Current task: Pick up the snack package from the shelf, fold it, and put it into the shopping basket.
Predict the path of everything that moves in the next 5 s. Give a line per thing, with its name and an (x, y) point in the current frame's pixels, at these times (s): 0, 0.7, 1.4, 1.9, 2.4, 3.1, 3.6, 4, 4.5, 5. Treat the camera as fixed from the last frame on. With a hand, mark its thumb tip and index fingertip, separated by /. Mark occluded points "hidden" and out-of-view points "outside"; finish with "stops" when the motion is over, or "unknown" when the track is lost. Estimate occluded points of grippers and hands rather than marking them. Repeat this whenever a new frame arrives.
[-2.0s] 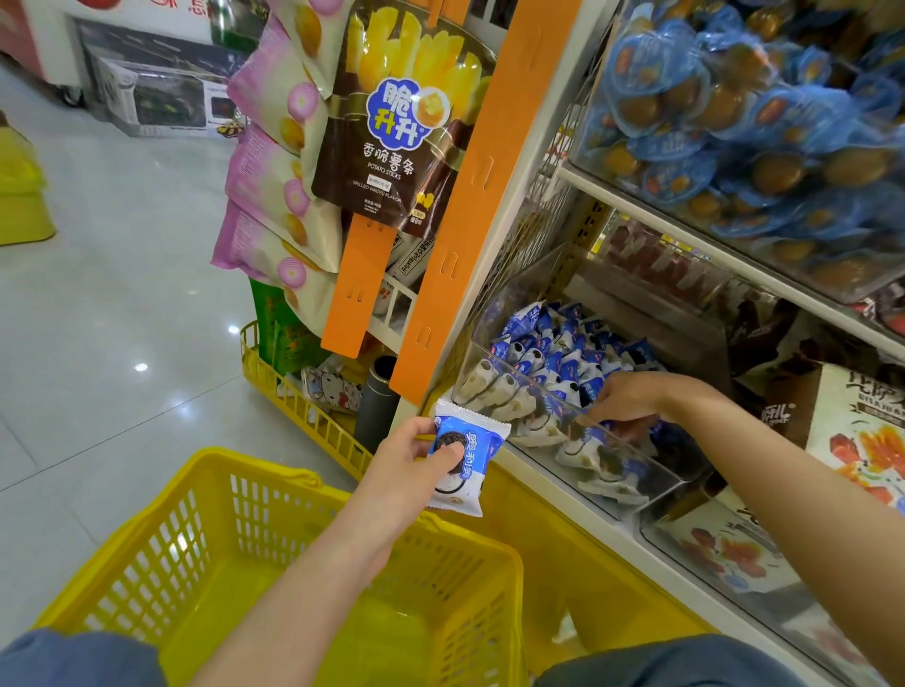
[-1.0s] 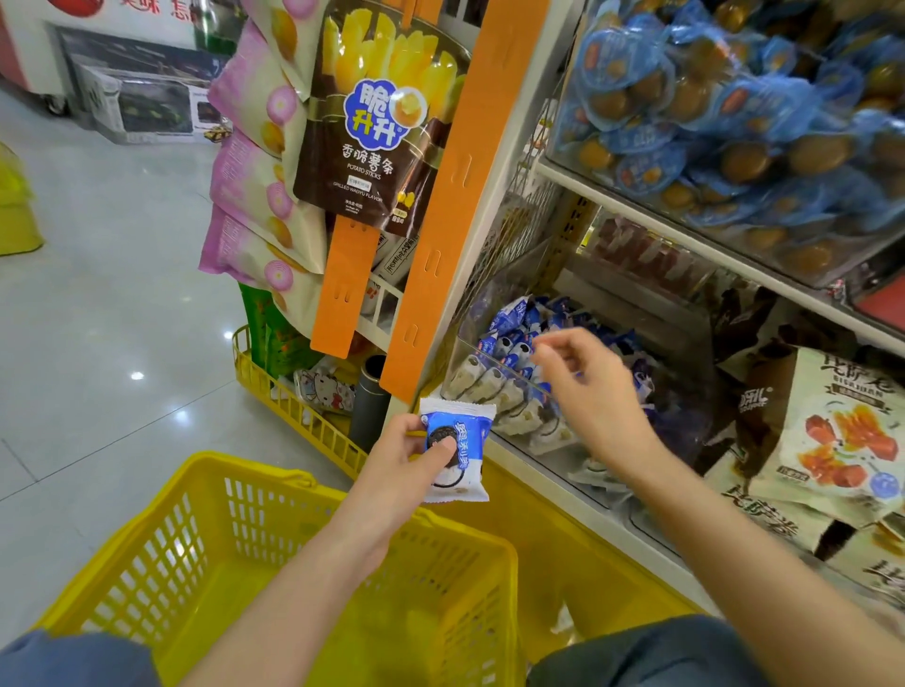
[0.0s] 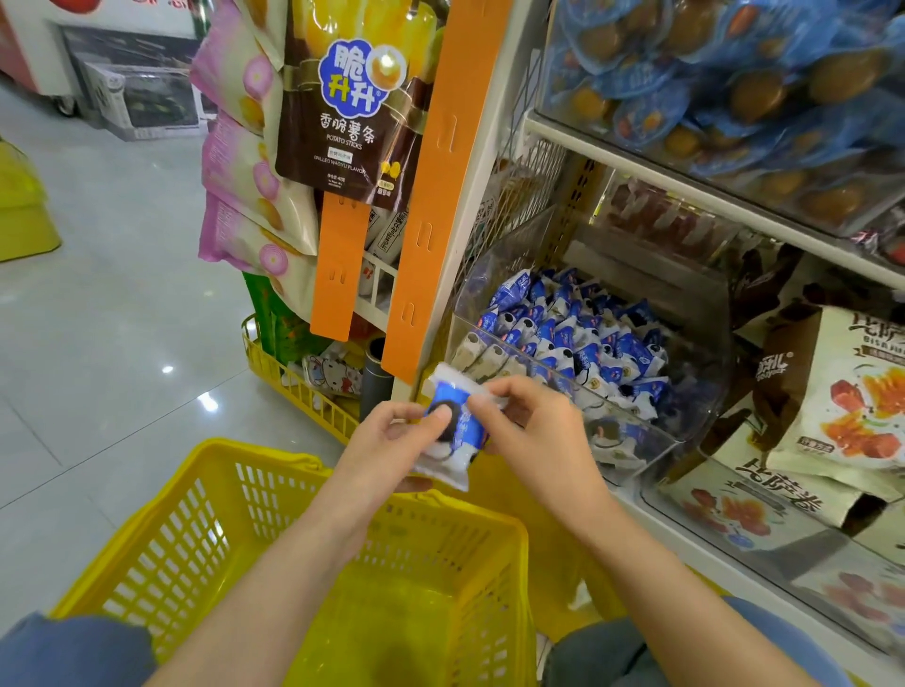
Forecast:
blue and white cookie packet: (455, 428) (433, 429) (438, 473) (421, 414) (439, 427) (437, 451) (424, 443) (435, 434) (409, 423) (444, 428)
left hand: (443, 405)/(441, 412) (412, 395)/(424, 404) (429, 408)/(434, 434) (389, 378)/(436, 411) (428, 415)/(439, 387) (431, 430)/(428, 418) (401, 412)/(406, 421) (418, 436)/(419, 413) (393, 386)/(426, 397) (443, 431)/(457, 408)
right hand: (472, 395)/(472, 400) (438, 434)/(445, 399) (432, 425)/(435, 425) (436, 433)/(432, 426) (465, 396)/(462, 388) (439, 419)/(443, 428) (418, 427)/(413, 400) (444, 418)/(434, 403) (415, 423)/(420, 374) (458, 392)/(449, 397)

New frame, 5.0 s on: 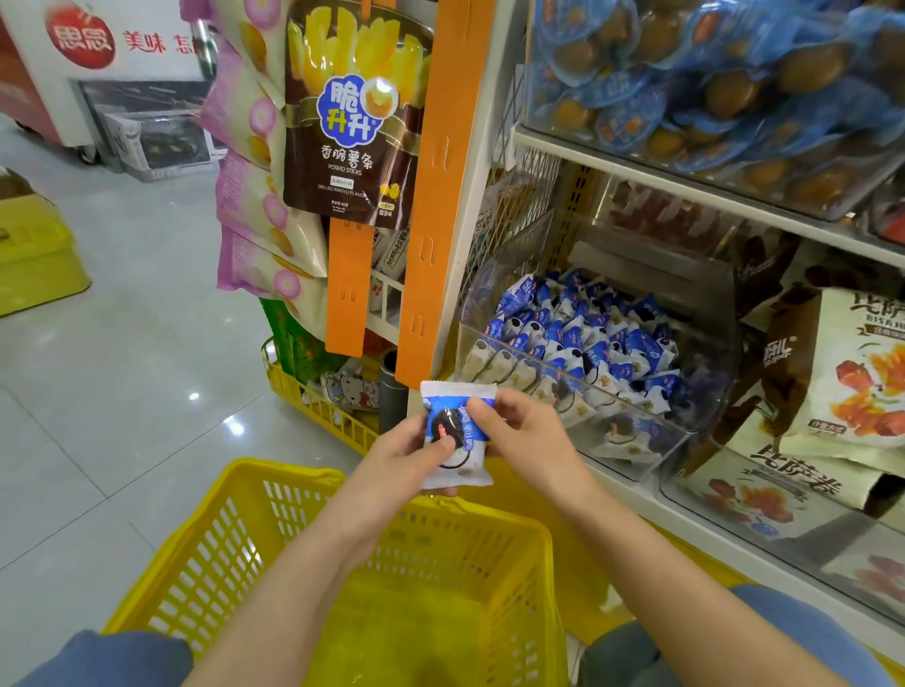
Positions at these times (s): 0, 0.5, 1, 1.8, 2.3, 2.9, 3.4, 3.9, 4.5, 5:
blue and white cookie packet: (457, 433) (488, 421) (481, 395) (474, 398) (462, 407) (480, 371) (536, 382) (636, 367) (606, 393) (605, 405)
blue and white cookie packet: (626, 441) (626, 441) (626, 441) (638, 429) (584, 352) (465, 424) (478, 431) (461, 420) (463, 421) (471, 424)
left hand: (456, 437)/(469, 413) (475, 410)/(483, 406) (465, 387)/(473, 380) (456, 386)/(459, 382) (454, 398)/(454, 395) (498, 406)/(486, 372) (505, 421)/(500, 381) (483, 408)/(471, 384) (483, 408)/(471, 382) (487, 410)/(475, 392)
right hand: (468, 398)/(460, 403) (521, 386)/(511, 399) (609, 398)/(599, 411) (617, 419)/(614, 426) (578, 321)/(586, 345) (493, 364)/(494, 368) (528, 385)/(525, 378) (620, 357)/(642, 341) (584, 372)/(618, 373) (589, 358)/(595, 373)

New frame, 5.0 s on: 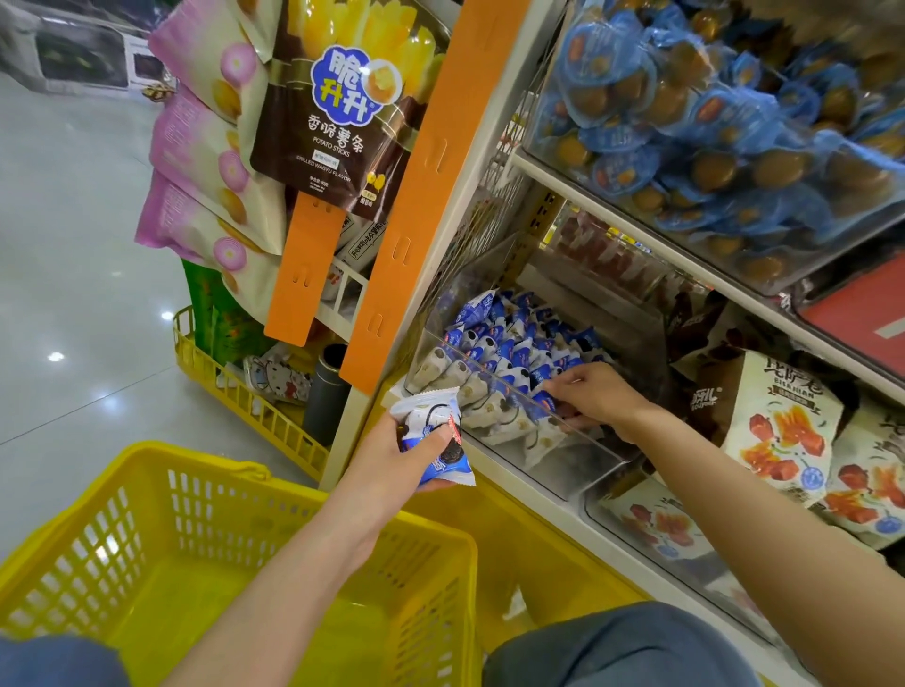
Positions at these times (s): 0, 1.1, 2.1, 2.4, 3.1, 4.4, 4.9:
blue and white cookie packet: (434, 436) (423, 472) (418, 458) (407, 483) (396, 421) (395, 440) (404, 455)
left hand: (447, 422)/(436, 402) (420, 420)/(425, 444) (405, 414)/(412, 427) (408, 424)/(413, 440) (388, 403)/(414, 409) (395, 426)/(380, 432) (407, 438)/(399, 420)
right hand: (539, 381)/(542, 395) (419, 433)/(429, 434) (428, 425)/(427, 386) (412, 442)/(415, 445) (401, 465)/(406, 461) (402, 439)/(399, 398) (426, 422)/(415, 413)

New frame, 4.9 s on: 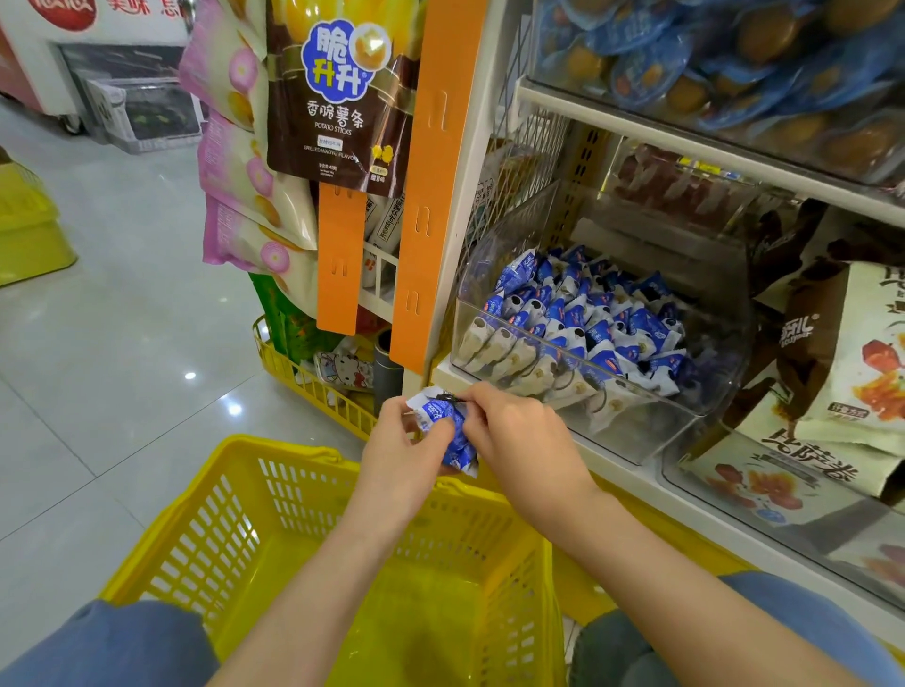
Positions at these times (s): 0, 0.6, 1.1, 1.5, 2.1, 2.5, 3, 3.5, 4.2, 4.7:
blue and white cookie packet: (445, 428) (434, 421) (446, 439) (445, 419) (472, 393) (549, 367) (660, 336) (635, 384) (644, 402) (644, 402)
blue and white cookie packet: (518, 271) (518, 271) (518, 271) (518, 271) (518, 271) (518, 271) (518, 271) (518, 271) (521, 267) (538, 243)
left hand: (448, 410)/(438, 394) (441, 414)/(421, 385) (444, 409)/(447, 412) (421, 390)/(429, 412) (467, 397)/(478, 388) (509, 398)/(511, 354) (560, 336)/(565, 328) (548, 335)/(558, 338) (504, 324)/(513, 299) (503, 301)/(518, 281)
right hand: (464, 393)/(456, 385) (455, 397)/(451, 393) (451, 403)/(445, 398) (432, 414)/(445, 383) (476, 376)/(480, 369) (549, 362)/(555, 355) (651, 327)/(661, 312) (610, 351)/(630, 361) (533, 264)/(550, 251) (563, 218)/(555, 228)

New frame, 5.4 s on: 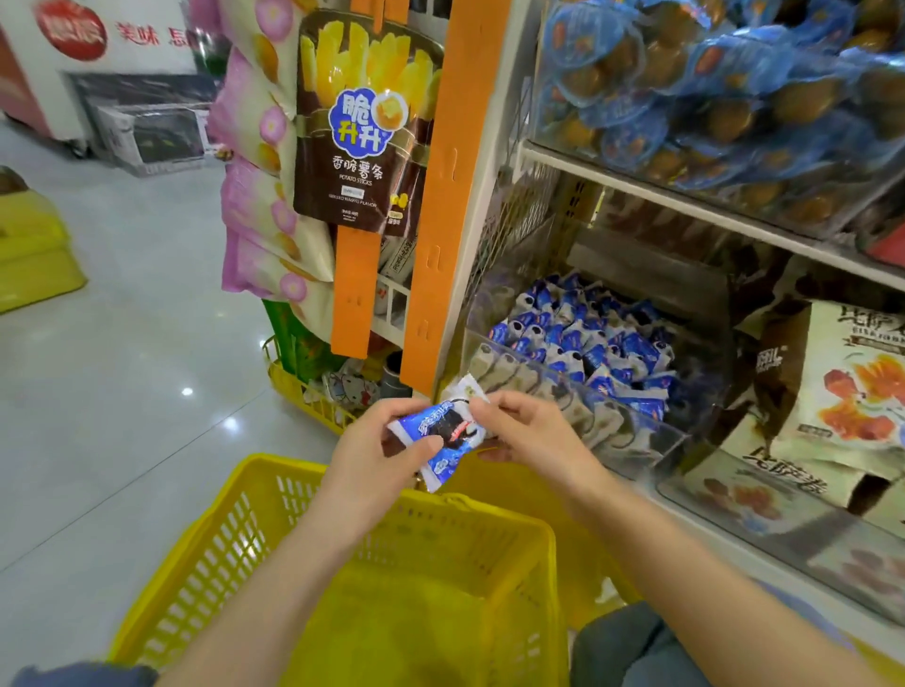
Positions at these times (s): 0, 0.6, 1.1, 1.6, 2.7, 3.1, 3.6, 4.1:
blue and white cookie packet: (443, 431) (440, 447) (423, 450) (422, 454) (424, 497) (443, 518) (449, 519) (453, 512)
left hand: (438, 435)/(434, 404) (482, 466)/(453, 411) (455, 457)/(425, 417) (448, 453)/(416, 433) (418, 471)/(420, 459) (442, 458)/(452, 472) (442, 466)/(438, 470) (436, 473)/(435, 472)
right hand: (466, 402)/(462, 418) (428, 461)/(408, 475) (442, 423)/(434, 446) (432, 433)/(421, 445) (443, 473)/(446, 480) (443, 485)/(432, 479) (458, 461)/(452, 483) (469, 458)/(462, 476)

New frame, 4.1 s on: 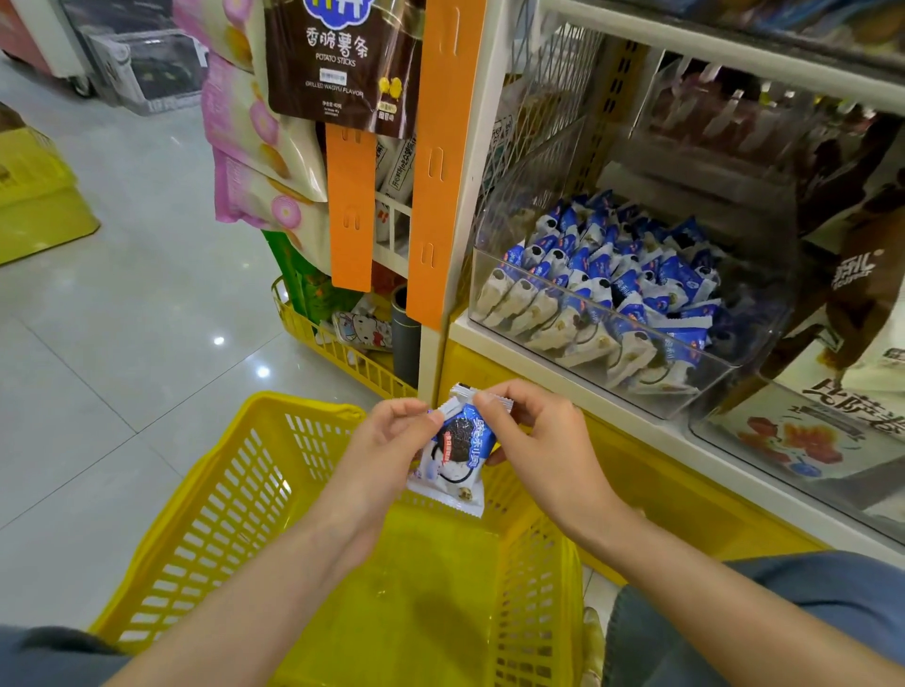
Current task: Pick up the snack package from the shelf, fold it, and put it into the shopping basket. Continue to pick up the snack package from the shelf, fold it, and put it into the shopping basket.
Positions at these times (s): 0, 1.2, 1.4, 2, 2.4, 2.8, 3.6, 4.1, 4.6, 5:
blue and white cookie packet: (457, 449) (445, 587) (454, 575) (434, 583) stops
blue and white cookie packet: hidden hidden hidden hidden (560, 213) (549, 221) (478, 341) (473, 459) (449, 463) (459, 441)
left hand: (439, 409)/(440, 407) (436, 590)/(425, 578) (448, 531)/(439, 507) (470, 437)/(469, 415) (506, 275)/(522, 249) (509, 285)/(528, 259) (492, 350)/(483, 331) (447, 426)/(452, 446) (439, 415)/(426, 438) (428, 407)/(430, 408)
right hand: (475, 391)/(466, 411) (568, 495)/(564, 489) (568, 496)/(564, 487) (553, 460)/(547, 427) (577, 203)/(566, 195) (536, 242)/(540, 231) (508, 325)/(501, 337) (457, 413)/(462, 439) (436, 419)/(441, 430) (461, 395)/(459, 401)

